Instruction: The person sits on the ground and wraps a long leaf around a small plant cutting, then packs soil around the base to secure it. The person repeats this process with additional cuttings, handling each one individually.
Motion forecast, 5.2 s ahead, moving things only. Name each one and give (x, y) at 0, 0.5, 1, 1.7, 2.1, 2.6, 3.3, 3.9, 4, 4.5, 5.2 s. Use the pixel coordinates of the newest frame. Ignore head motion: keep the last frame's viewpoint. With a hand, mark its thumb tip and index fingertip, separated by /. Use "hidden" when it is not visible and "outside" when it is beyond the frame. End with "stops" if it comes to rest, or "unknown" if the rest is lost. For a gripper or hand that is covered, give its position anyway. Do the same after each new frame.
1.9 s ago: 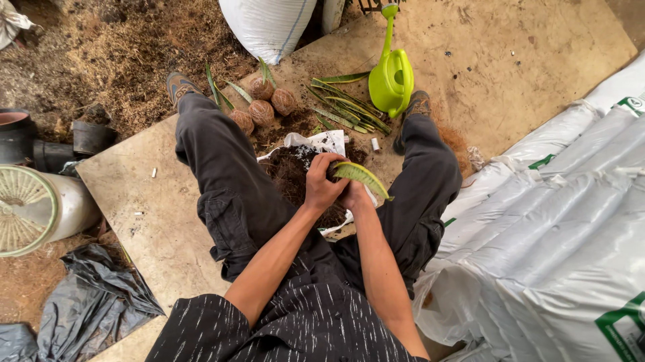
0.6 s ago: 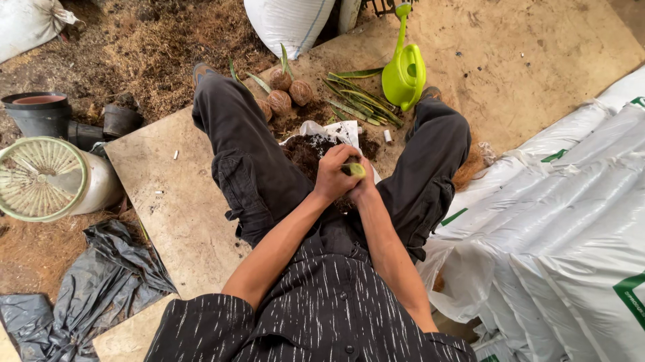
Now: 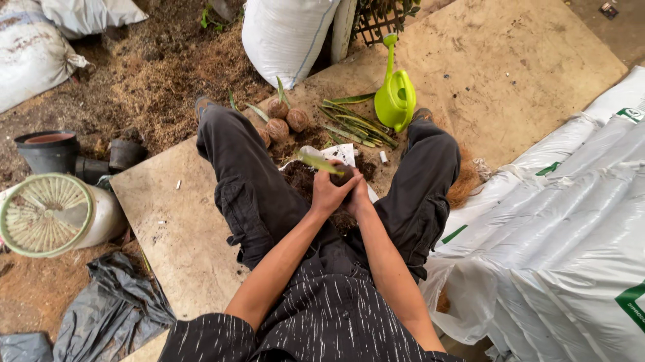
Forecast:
soil ball with snake plant leaf cutting: (341, 175) (337, 178) (337, 179) (340, 180) (342, 182) (344, 184) (341, 179) (327, 177) (323, 175) (324, 175) (319, 178)
left hand: (358, 179)/(340, 164) (351, 177)/(337, 167) (352, 180)/(336, 165) (327, 166)/(344, 166) (331, 169)/(337, 159) (333, 174)/(338, 165) (333, 176)/(334, 162) (336, 172)/(328, 161) (331, 172)/(324, 159) (337, 174)/(331, 167) (312, 162)/(317, 161)
right hand: (352, 170)/(339, 171) (352, 167)/(338, 167) (350, 167)/(334, 170) (352, 170)/(337, 171) (351, 170)/(333, 170) (353, 172)/(338, 171) (353, 168)/(338, 168) (350, 163)/(330, 169) (351, 163)/(331, 169) (353, 167)/(329, 173) (334, 175)/(324, 173)

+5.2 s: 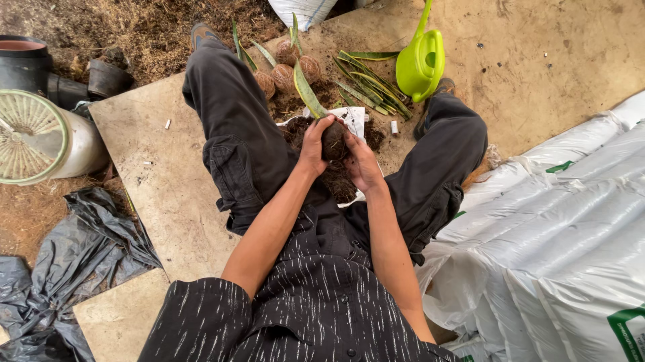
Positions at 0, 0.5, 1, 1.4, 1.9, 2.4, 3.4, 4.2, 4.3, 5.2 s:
right hand: (351, 135)/(339, 131) (353, 134)/(343, 133) (335, 147)/(339, 134) (341, 142)/(340, 132) (344, 142)/(343, 133) (336, 145)/(341, 132) (342, 139)/(343, 133) (340, 137)/(342, 122) (338, 136)/(342, 120) (328, 145)/(337, 123)

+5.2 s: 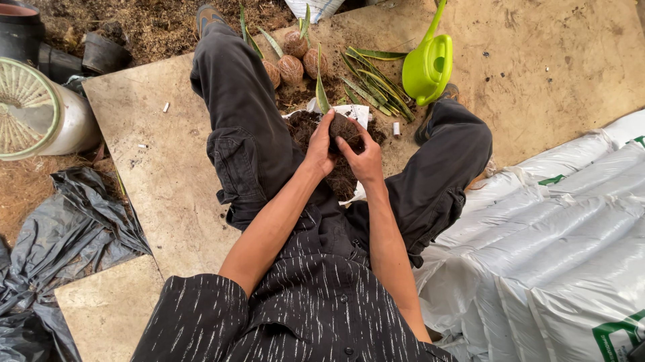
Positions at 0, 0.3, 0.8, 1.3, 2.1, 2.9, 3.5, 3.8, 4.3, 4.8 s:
soil ball with snake plant leaf cutting: (343, 130) (342, 128) (343, 129) (338, 130) (344, 129) (356, 140) (350, 138) (351, 141) (353, 144) (362, 139)
left hand: (329, 111)/(338, 116) (329, 111)/(340, 117) (332, 112)/(344, 119) (330, 112)/(345, 118) (333, 112)/(343, 112) (372, 135)/(366, 128) (366, 134)/(364, 131) (349, 120)/(349, 119) (352, 123)/(351, 122) (378, 136)/(372, 124)
right hand: (337, 141)/(348, 120) (336, 149)/(350, 116) (342, 143)/(351, 119) (342, 145)/(350, 119) (374, 130)/(357, 116) (371, 132)/(359, 125) (371, 126)/(349, 121) (394, 130)/(356, 123) (389, 123)/(358, 118) (380, 133)/(360, 128)

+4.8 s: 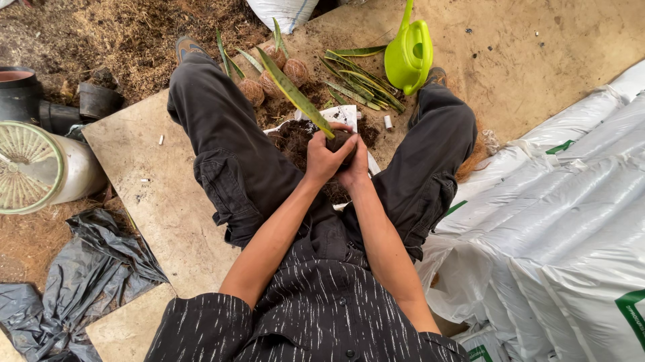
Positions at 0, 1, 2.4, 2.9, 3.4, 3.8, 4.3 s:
soil ball with snake plant leaf cutting: (340, 144) (332, 142) (313, 138) (307, 138) (306, 139) (312, 146) (315, 134)
left hand: (352, 140)/(345, 128) (337, 130)/(333, 128) (306, 118)/(304, 126) (302, 118)/(296, 133) (299, 121)/(295, 135) (302, 112)/(301, 118) (306, 109)/(307, 109)
right hand: (359, 133)/(339, 131) (352, 135)/(330, 138) (350, 100)/(362, 117) (316, 138)/(318, 122) (307, 152)/(310, 146) (306, 148)/(308, 153) (317, 138)/(316, 142)

